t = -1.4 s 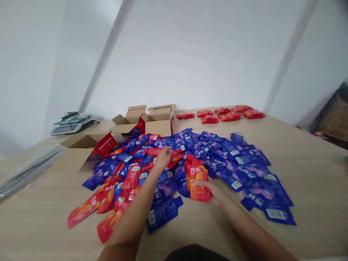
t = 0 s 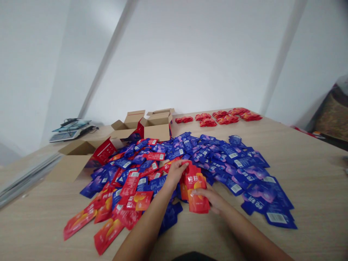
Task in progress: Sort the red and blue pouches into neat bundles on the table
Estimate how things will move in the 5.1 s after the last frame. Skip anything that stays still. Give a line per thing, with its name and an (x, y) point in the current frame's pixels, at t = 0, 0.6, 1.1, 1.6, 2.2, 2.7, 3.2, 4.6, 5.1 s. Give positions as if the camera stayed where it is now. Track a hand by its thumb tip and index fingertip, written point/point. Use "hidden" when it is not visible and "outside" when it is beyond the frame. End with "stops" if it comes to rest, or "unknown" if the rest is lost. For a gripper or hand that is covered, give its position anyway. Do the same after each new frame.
bundle of red pouches: (196, 188) (195, 184) (201, 179) (201, 185) (204, 185) (203, 184) (208, 176) (206, 174) (200, 182)
red pouch: hidden (174, 163) (175, 158) (187, 177) (186, 179) (186, 178) (185, 176) hidden hidden
left hand: (189, 163)/(191, 163) (175, 159)/(173, 158) (172, 158)/(172, 152) (192, 162)/(191, 165) (188, 161)/(190, 155) (198, 166)/(197, 159) (172, 173)/(173, 163) (189, 165)/(192, 163) (191, 165)/(191, 162)
right hand: (193, 192)/(192, 183) (195, 188)/(193, 179) (202, 182)/(197, 178) (205, 189)/(195, 182) (212, 189)/(199, 183) (209, 187)/(200, 181) (209, 176)/(204, 169) (209, 177)/(205, 172) (203, 186)/(198, 177)

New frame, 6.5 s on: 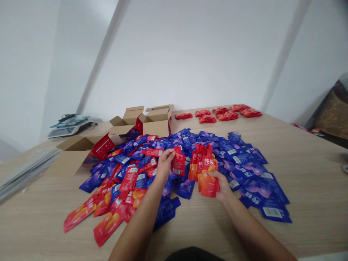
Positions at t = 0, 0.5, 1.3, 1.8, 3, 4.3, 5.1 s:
bundle of red pouches: (206, 172) (198, 177) (197, 178) (203, 195) (209, 183) (206, 180) (207, 176)
red pouch: (178, 162) (186, 173) hidden hidden hidden hidden hidden
left hand: (177, 153)/(177, 153) (182, 151)/(196, 157) (187, 157)/(192, 159) (192, 185)/(193, 174) unknown
right hand: (208, 174)/(205, 169) (201, 181)/(195, 177) (196, 184)/(195, 171) (202, 202)/(205, 176) (209, 200)/(217, 165) (210, 173)/(208, 174) (209, 184)/(215, 161)

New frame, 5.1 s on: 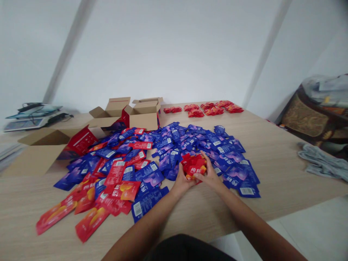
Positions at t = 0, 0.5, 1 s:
left hand: (200, 180)/(188, 160) (196, 185)/(189, 162) (192, 181)/(185, 161)
right hand: (196, 173)/(201, 152) (191, 179)/(200, 158) (188, 180)/(196, 158)

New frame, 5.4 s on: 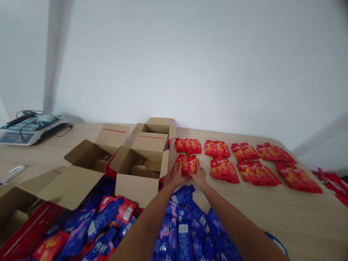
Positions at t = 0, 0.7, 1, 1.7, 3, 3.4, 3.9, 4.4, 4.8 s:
pile of blue pouches: (190, 232) (190, 232) (190, 232) (190, 232) (190, 232) (190, 232) outside outside outside
left hand: (187, 179)/(180, 162) (183, 177)/(185, 166) (182, 176)/(186, 164) (183, 176)/(183, 162) (184, 182)/(186, 168) outside/(197, 236) outside outside outside
right hand: (192, 172)/(198, 164) (195, 176)/(196, 166) (195, 173)/(196, 164) (197, 176)/(199, 171) (208, 198)/(211, 186) outside outside outside outside

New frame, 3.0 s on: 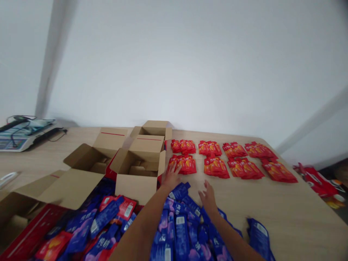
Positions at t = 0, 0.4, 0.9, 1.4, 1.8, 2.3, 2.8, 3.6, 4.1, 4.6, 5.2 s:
pile of blue pouches: (193, 228) (193, 228) outside outside outside outside outside outside stops
left hand: (180, 179)/(181, 166) (193, 247)/(193, 225) outside/(198, 249) outside outside outside outside outside outside outside outside
right hand: (202, 192)/(205, 181) outside/(246, 260) outside/(256, 257) outside outside outside outside outside outside outside outside

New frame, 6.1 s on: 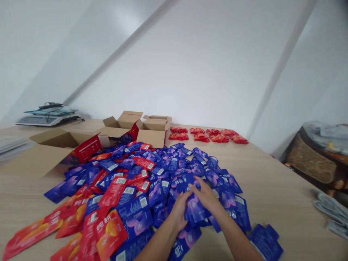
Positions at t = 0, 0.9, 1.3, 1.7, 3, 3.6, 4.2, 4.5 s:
pile of blue pouches: (190, 185) (190, 185) (190, 185) (190, 185) (188, 173) (189, 184) (188, 212) (189, 218)
left hand: (192, 189)/(194, 188) (201, 206)/(205, 207) (200, 202)/(204, 203) (194, 191)/(195, 188) (187, 152)/(186, 149) (187, 165)/(186, 159) (163, 162)/(164, 156) (128, 183)/(127, 175)
right hand: (191, 183)/(192, 177) (192, 174)/(193, 181) (196, 173)/(194, 183) unknown

